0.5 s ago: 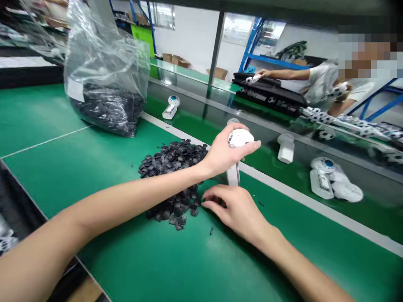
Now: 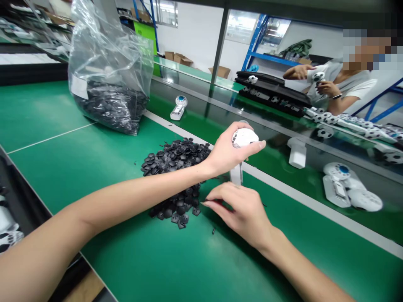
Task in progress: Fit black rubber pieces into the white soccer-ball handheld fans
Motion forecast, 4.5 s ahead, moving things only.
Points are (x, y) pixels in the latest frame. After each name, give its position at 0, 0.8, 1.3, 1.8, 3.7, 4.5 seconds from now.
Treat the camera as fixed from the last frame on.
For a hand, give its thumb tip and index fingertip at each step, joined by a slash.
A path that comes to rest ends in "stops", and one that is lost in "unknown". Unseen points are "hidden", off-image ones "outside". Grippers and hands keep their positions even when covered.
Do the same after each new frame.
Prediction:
white soccer-ball handheld fan: (242, 151) (241, 151) (245, 168) (250, 182) (251, 145) (252, 154)
black rubber piece: (203, 203) (244, 184) (255, 169) (265, 155) hidden hidden
left hand: (269, 145)/(253, 134) (268, 146)/(250, 134) (259, 175)/(261, 161) (258, 135)/(249, 143) (276, 137)/(265, 139) (276, 153)/(261, 161)
right hand: (207, 202)/(209, 206) (257, 185)/(244, 178) unknown

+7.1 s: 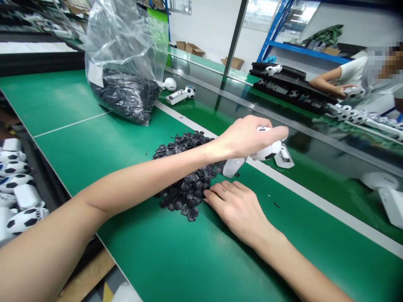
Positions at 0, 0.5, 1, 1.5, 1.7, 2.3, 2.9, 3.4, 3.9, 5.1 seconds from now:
white soccer-ball handheld fan: (257, 151) (248, 146) (252, 142) (263, 90) (246, 83) (313, 80) (310, 89) (314, 90) (311, 89) (322, 84)
black rubber piece: (269, 155) (260, 148) (261, 145) (275, 84) hidden hidden hidden hidden hidden hidden
black rubber piece: hidden (210, 200) (284, 160) (296, 153) (300, 151) (316, 142) (297, 140) (299, 140) (297, 140) hidden
left hand: (290, 130)/(267, 147) (285, 130)/(249, 144) (288, 127)/(250, 143) (257, 75)/(263, 74) (248, 65)/(256, 66) (306, 113)/(302, 111) (317, 149)/(302, 130) (322, 148)/(304, 130) (319, 148)/(303, 128) (321, 142)/(304, 131)
right hand: (211, 194)/(209, 197) (216, 202)/(216, 208) (285, 163)/(279, 164) (305, 147)/(299, 138) (320, 150)/(306, 147) (329, 137)/(309, 143) (313, 144)/(314, 144) (312, 145)/(318, 150) (311, 147)/(319, 152) (340, 146)/(349, 150)

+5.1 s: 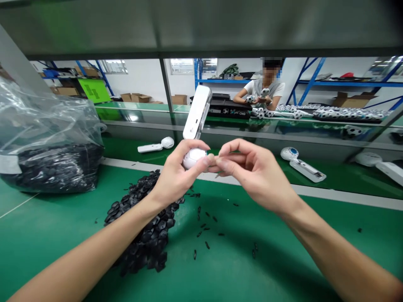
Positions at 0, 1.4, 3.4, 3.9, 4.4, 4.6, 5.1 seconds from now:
white soccer-ball handheld fan: (197, 126) hidden hidden hidden (180, 134) (189, 140) (186, 153)
white soccer-ball handheld fan: (156, 146) (156, 146) (156, 146) (156, 146) (156, 146) (156, 146) (221, 151)
left hand: (214, 157)/(208, 152) (183, 134)/(181, 128) unknown
right hand: (215, 160)/(222, 159) (184, 197)/(181, 198) unknown

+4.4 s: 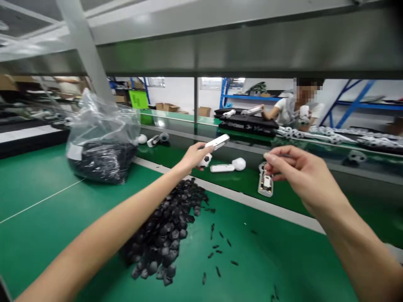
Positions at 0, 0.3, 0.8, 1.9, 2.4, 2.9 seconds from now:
white soccer-ball handheld fan: (212, 148) (215, 152) (210, 165) stops
white soccer-ball handheld fan: (228, 166) (228, 166) (238, 161) (219, 167) (216, 188) (220, 192)
black rubber piece: hidden hidden hidden (202, 230) (234, 180) (234, 181)
left hand: (213, 146)/(210, 147) (216, 153)/(211, 148) (249, 159)/(246, 158) (222, 147)/(213, 149) (234, 169)/(223, 164) (232, 165)/(233, 167)
right hand: (261, 155)/(265, 160) (289, 146)/(291, 151) (226, 202)/(225, 208) (218, 232)/(208, 240) (233, 180)/(238, 185) (231, 181)/(237, 187)

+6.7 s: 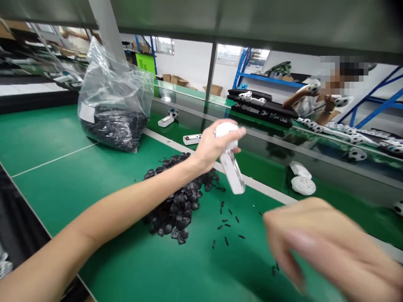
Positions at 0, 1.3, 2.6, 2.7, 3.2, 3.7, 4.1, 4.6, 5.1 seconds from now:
white soccer-ball handheld fan: (230, 157) (231, 163) (250, 201) (251, 206) (248, 207) (241, 178) (195, 116) (202, 122) (205, 124)
black rubber piece: hidden (223, 205) (247, 175) (248, 176) (248, 170) (249, 163) (200, 107) (208, 117) (210, 122)
left hand: (247, 131)/(235, 126) (246, 134)/(236, 138) (253, 156)/(247, 161) (254, 159)/(249, 164) (261, 165)/(257, 171) (261, 134)/(256, 142) (204, 61)/(209, 79) (220, 74)/(220, 87) (220, 83)/(222, 93)

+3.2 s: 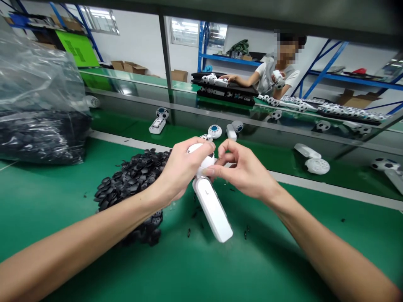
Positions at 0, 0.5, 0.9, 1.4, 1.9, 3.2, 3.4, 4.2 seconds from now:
white soccer-ball handheld fan: (209, 193) (192, 167) (107, 104) (124, 111) (129, 113) (195, 160) (194, 162) (201, 175)
black rubber piece: (203, 157) (198, 149) (109, 91) (129, 103) (135, 109) hidden hidden hidden
black rubber piece: hidden hidden hidden hidden (186, 182) (225, 163) (225, 157) (213, 179)
left hand: (216, 149)/(214, 155) (203, 115)/(201, 125) (70, 12)/(104, 46) (115, 38)/(127, 58) (123, 53)/(133, 68) (217, 138)/(209, 152) (217, 144)/(209, 157) (213, 171)/(215, 173)
right hand: (199, 172)/(222, 164) (203, 150)/(216, 151) (178, 185)/(176, 183) (188, 177)/(186, 179) (188, 184)/(187, 183) (228, 166)/(222, 168) (227, 157)/(221, 160) (209, 185)/(215, 184)

